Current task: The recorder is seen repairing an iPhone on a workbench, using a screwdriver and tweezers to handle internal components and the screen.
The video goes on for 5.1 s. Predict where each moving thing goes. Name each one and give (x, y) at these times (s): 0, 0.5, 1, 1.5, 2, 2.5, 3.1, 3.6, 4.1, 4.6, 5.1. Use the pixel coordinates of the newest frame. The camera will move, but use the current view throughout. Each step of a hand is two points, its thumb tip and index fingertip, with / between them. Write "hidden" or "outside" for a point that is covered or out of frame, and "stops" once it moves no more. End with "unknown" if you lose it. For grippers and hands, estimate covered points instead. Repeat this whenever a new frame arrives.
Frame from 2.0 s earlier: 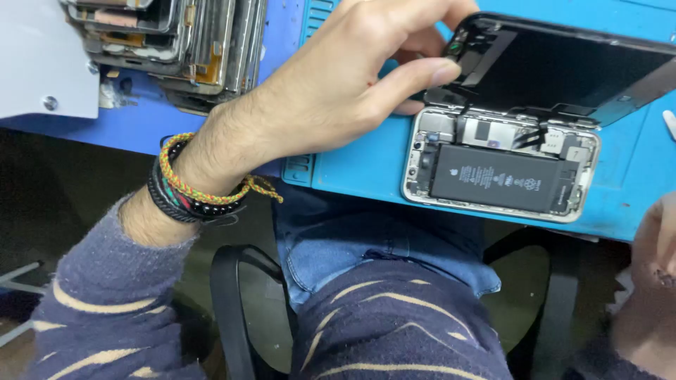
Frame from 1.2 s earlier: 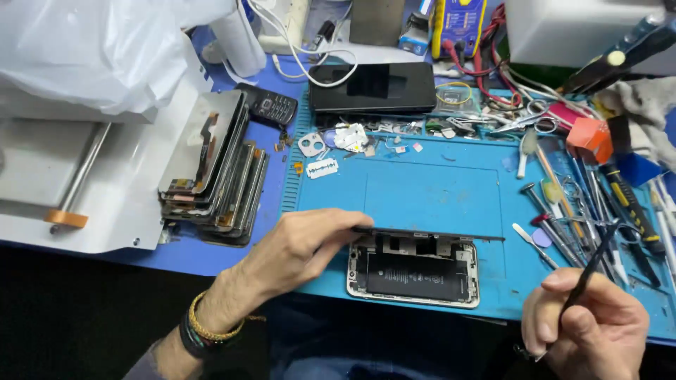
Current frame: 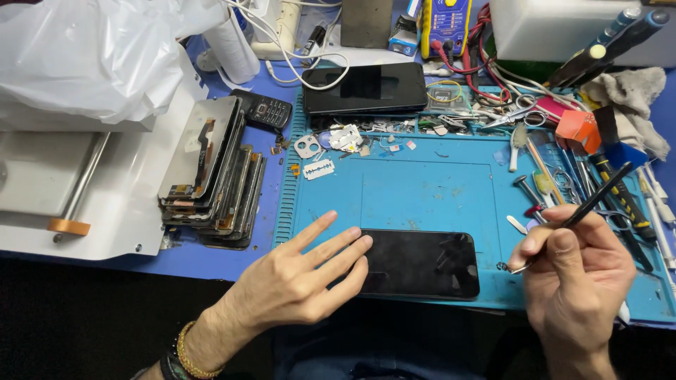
black curved tweezers: (579, 214) (563, 211) (547, 198) (595, 224) (624, 195) hidden hidden hidden hidden hidden hidden
left hand: (345, 276)/(354, 262) (341, 276)/(345, 263) (475, 257)/(473, 222) (436, 248)/(439, 237) (390, 263)/(399, 250) (474, 304)/(495, 277) (462, 374)/(479, 357) unknown
right hand: (563, 231)/(549, 229) (544, 230)/(533, 221) (514, 213)/(512, 201) (549, 227)/(559, 220) (611, 223)/(634, 216) (543, 296)/(540, 273) (530, 375)/outside outside outside (514, 330)/(509, 289) (446, 286)/(424, 229)

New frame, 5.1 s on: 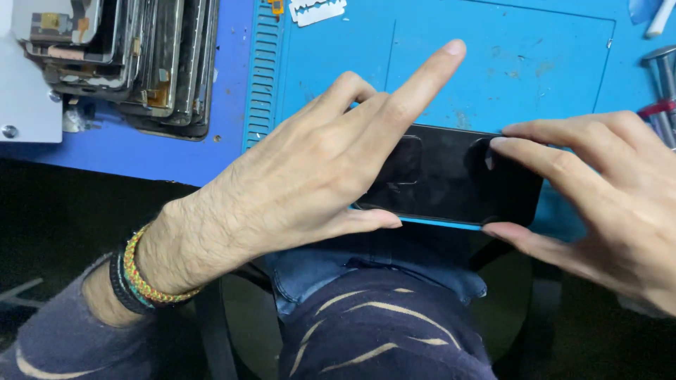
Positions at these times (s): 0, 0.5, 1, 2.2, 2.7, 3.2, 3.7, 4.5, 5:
iPhone with loose black screen: (444, 176) (451, 183) (453, 182) (479, 181) (480, 178) (481, 178) (471, 178) (477, 150) (483, 141)
left hand: (384, 231)/(444, 65) (392, 232)/(464, 79) (400, 242)/(511, 69) (422, 257)/(513, 99) (426, 244)/(477, 122) (440, 235)/(475, 119) (416, 167)/(471, 98) (418, 131)/(445, 54) (420, 116)/(451, 40)
right hand: (504, 226)/(502, 138) (501, 230)/(491, 139) (520, 236)/(505, 163) (554, 249)/(549, 180) (567, 238)/(563, 162) (597, 220)/(583, 164) (601, 184)/(614, 134) (594, 144)/(665, 69) (597, 128)/(647, 76)

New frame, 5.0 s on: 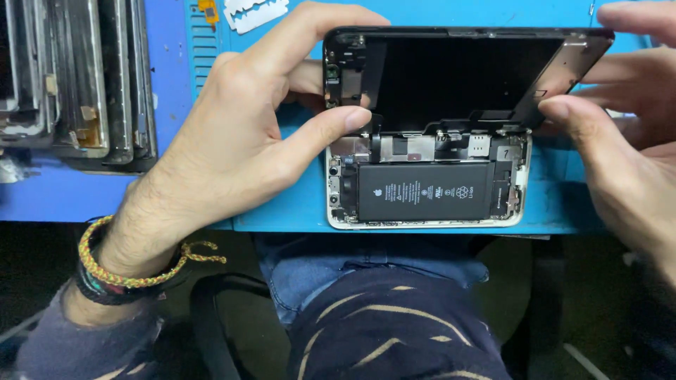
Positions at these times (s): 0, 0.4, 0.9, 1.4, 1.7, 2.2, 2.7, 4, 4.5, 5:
iPhone with loose black screen: (438, 129) (437, 125) (441, 127) (436, 132) (441, 135) (445, 135) (455, 133) (403, 151) (402, 154) (387, 159)
slim gray precision screwdriver: hidden hidden hidden hidden hidden hidden hidden hidden (607, 163) (574, 162)
left hand: (353, 118)/(362, 32) (352, 117)/(361, 35) (357, 119)/(359, 33) (362, 126)/(369, 48) (381, 112)/(378, 41) (358, 98)/(357, 39) (378, 87)/(367, 28) (366, 98)/(346, 58) (376, 104)/(353, 76) (359, 114)/(346, 84)
right hand: (556, 100)/(598, 38) (557, 99)/(577, 64) (561, 94)/(576, 67) (549, 105)/(563, 82) (552, 115)/(555, 108) (583, 125)/(576, 126) (594, 120)/(588, 125) unknown

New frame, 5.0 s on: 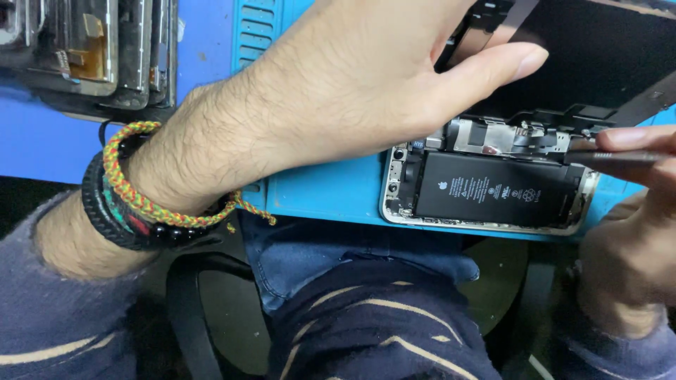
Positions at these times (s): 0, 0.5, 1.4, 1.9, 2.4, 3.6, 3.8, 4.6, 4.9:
slim gray precision screwdriver: (623, 158) (615, 165) (619, 161) (615, 157) (611, 153) (610, 149) (610, 146) (614, 156) (614, 155)
left hand: (496, 67)/(482, 32) (493, 68)/(483, 34) (503, 66)/(476, 33) (500, 60)/(458, 41) (496, 64)/(474, 29) (490, 64)/(485, 9) (489, 65)/(488, 9) (491, 69)/(483, 12) (496, 64)/(481, 12)
right hand: (666, 178)/(613, 169) (610, 238)/(602, 210) (605, 185)/(600, 150) unknown

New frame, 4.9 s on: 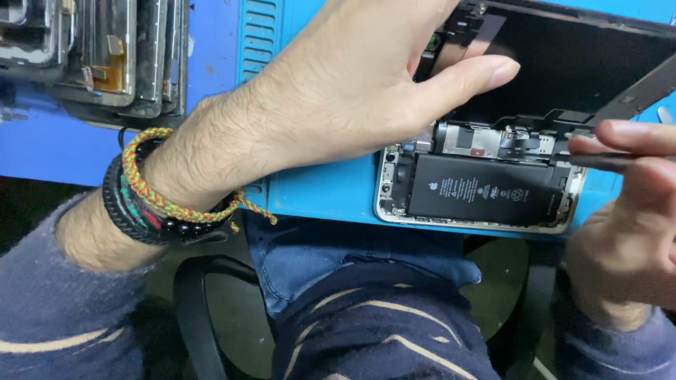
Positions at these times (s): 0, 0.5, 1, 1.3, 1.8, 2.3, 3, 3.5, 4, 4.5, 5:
iPhone with loose black screen: (504, 121) (488, 112) (504, 92) (504, 86) (506, 81) (507, 83) (501, 84) (495, 83) (477, 81) (485, 107) (487, 111)
slim gray precision screwdriver: (613, 163) (628, 71) outside outside outside outside outside outside (608, 81) (610, 152) (598, 134)
left hand: (489, 76)/(475, 25) (470, 77)/(467, 24) (483, 95)/(469, 57) (485, 89)/(476, 50) (489, 87)/(500, 32) (489, 87)/(488, 36) (484, 81)/(483, 42) (480, 78)/(478, 43) (473, 68)/(466, 21) (471, 76)/(474, 35) (469, 77)/(483, 18)

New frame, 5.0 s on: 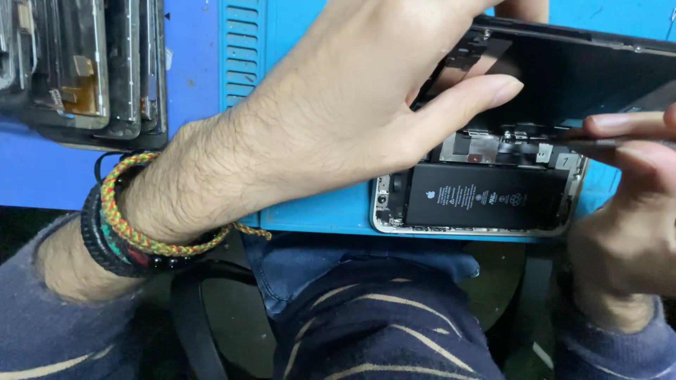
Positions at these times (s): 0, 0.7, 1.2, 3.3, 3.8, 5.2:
left hand: (477, 95)/(497, 33) (485, 95)/(504, 35) (484, 87)/(507, 24) (478, 82)/(487, 35) (488, 83)/(494, 36) (478, 81)/(486, 36)
right hand: (631, 150)/(602, 158) (639, 165)/(605, 136) (601, 156)/(600, 156) (661, 165)/(622, 123) (643, 150)/(622, 114) unknown

